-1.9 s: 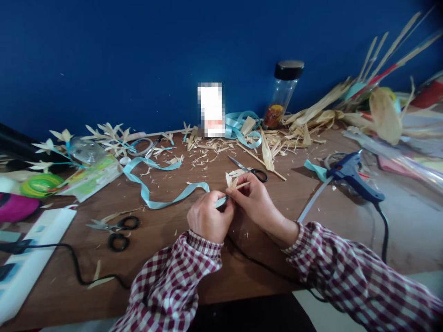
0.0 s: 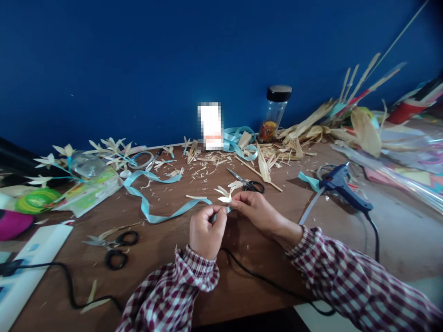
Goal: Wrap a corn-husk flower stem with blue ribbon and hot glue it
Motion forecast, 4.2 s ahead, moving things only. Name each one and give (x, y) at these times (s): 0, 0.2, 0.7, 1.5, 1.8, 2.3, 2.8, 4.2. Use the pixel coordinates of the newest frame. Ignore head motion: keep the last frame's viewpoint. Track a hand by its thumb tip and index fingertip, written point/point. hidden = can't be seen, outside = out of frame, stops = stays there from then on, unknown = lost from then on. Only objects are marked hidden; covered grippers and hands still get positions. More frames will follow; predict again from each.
corn-husk flower: (227, 196) (227, 196) (235, 201) (230, 195) (233, 192) (254, 168) (241, 184) (230, 197)
long light-blue ribbon: (152, 219) (151, 219) (151, 218) (148, 221) (146, 223) (126, 190) (102, 225) (118, 227)
left hand: (225, 209)/(227, 214) (225, 208)/(228, 212) (224, 208)/(227, 211) (222, 211)/(223, 212) (208, 216)/(208, 220) (88, 194)/(91, 190) (196, 194)/(202, 191) (226, 210)/(224, 217)
right hand: (229, 203)/(230, 209) (231, 200)/(229, 209) (230, 212)/(227, 208) (232, 212)/(235, 203) (235, 206)/(239, 198) (254, 181)/(259, 176) (242, 196)/(248, 189) (230, 212)/(235, 208)

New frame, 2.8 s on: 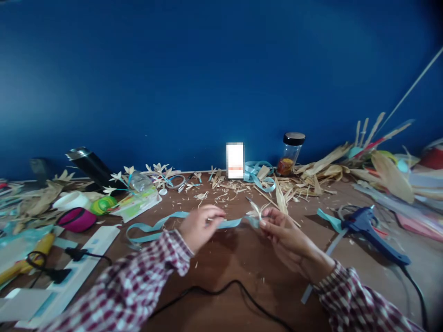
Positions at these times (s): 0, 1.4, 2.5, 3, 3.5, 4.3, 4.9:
corn-husk flower: (259, 211) (249, 222) (246, 227) (240, 226) (235, 227) (240, 229) (240, 226)
left hand: (221, 215)/(225, 213) (244, 234)/(242, 241) (240, 252)/(241, 242) (236, 244)/(238, 243) (234, 244)/(237, 244) (235, 247)/(240, 237) (238, 251)/(240, 238)
right hand: (260, 222)/(265, 217) (249, 236)/(253, 233) (254, 238)/(253, 232) (251, 236)/(252, 237) (249, 231)/(240, 233) (257, 234)/(248, 236) (253, 238)/(244, 236)

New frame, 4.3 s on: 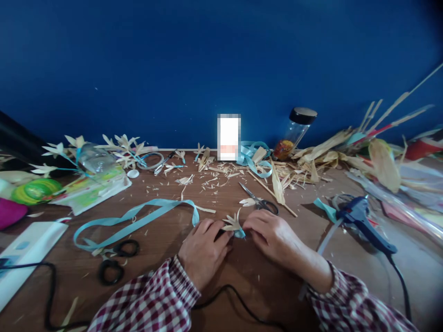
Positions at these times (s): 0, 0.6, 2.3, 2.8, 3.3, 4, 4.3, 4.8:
left hand: (227, 243)/(233, 232) (231, 248)/(234, 233) (233, 256)/(231, 233) (240, 270)/(230, 241) (240, 270)/(235, 235) (238, 267)/(233, 233) (240, 267)/(230, 229) (239, 269)/(231, 229)

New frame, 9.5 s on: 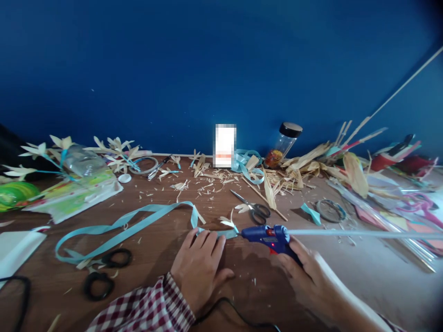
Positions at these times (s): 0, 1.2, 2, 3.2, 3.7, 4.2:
blue hot glue gun: (273, 237) (275, 236) (266, 237) (263, 235) hidden hidden
right hand: (279, 253)/(277, 248) (281, 255)/(278, 250) (270, 251)/(270, 252) (265, 250)/(268, 251) unknown

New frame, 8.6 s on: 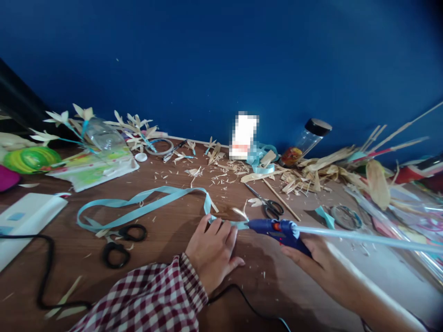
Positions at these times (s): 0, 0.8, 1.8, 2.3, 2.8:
long light-blue ribbon: (135, 213) (134, 214) (135, 214) (133, 214) (154, 205)
blue hot glue gun: (280, 231) (280, 231) (284, 240) (288, 244) (365, 225)
left hand: (244, 261)/(237, 227) (244, 261)/(237, 227) (244, 259)/(238, 227) (243, 258)/(238, 228) (236, 252)/(238, 229)
right hand: (283, 245)/(280, 242) (284, 243)/(281, 240) (285, 256)/(285, 248) (291, 262)/(288, 257) (373, 242)/(370, 222)

